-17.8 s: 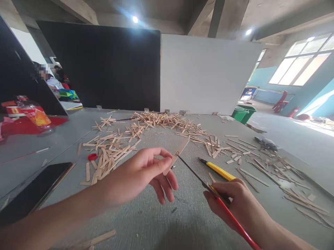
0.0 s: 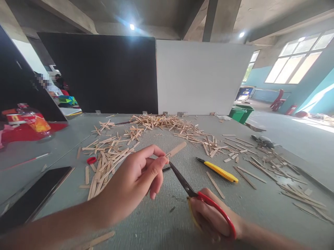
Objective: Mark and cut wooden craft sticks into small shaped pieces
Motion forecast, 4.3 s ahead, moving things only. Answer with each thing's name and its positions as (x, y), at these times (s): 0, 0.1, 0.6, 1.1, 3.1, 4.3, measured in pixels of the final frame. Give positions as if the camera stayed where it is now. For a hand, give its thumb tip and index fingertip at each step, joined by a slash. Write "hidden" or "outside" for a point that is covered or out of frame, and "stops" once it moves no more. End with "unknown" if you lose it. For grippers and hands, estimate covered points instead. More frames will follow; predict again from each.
scissors with red and yellow handles: (195, 197) (195, 196) (195, 196) (195, 196) (216, 233) (221, 232)
notched wooden craft stick: (170, 154) (170, 155) (168, 156) (169, 156) (155, 161) (156, 168)
left hand: (168, 156)/(166, 170) (168, 157)/(166, 170) (167, 156)/(170, 161) (169, 156)/(173, 158) (153, 161)/(155, 164) (153, 169)/(152, 175)
right hand: (188, 197)/(204, 228) (187, 197)/(203, 227) (188, 197)/(202, 228) (187, 198)/(204, 228) outside outside/(229, 247)

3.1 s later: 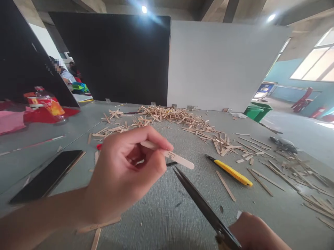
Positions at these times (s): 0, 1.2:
notched wooden craft stick: (169, 154) (170, 163)
left hand: (166, 154)/(169, 158) (166, 163)/(166, 171)

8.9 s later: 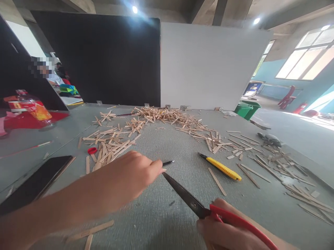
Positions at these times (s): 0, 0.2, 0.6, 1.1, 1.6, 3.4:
scissors with red and yellow handles: hidden (203, 203) (194, 186) (191, 185) (191, 184) (192, 193)
notched wooden craft stick: hidden (159, 164) (170, 157) (170, 155) (172, 151) (180, 171)
left hand: (148, 172)/(143, 187) (156, 159)/(146, 174) (167, 150)/(164, 164) (163, 155)/(166, 172) (172, 156)/(169, 168) (180, 175)/(181, 187)

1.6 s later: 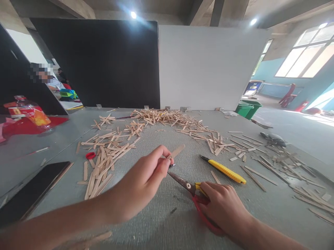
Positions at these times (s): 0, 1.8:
scissors with red and yellow handles: (193, 190) (195, 199)
notched wooden craft stick: (172, 156) (181, 176)
left hand: (172, 161)/(169, 174) (181, 180)/(182, 193)

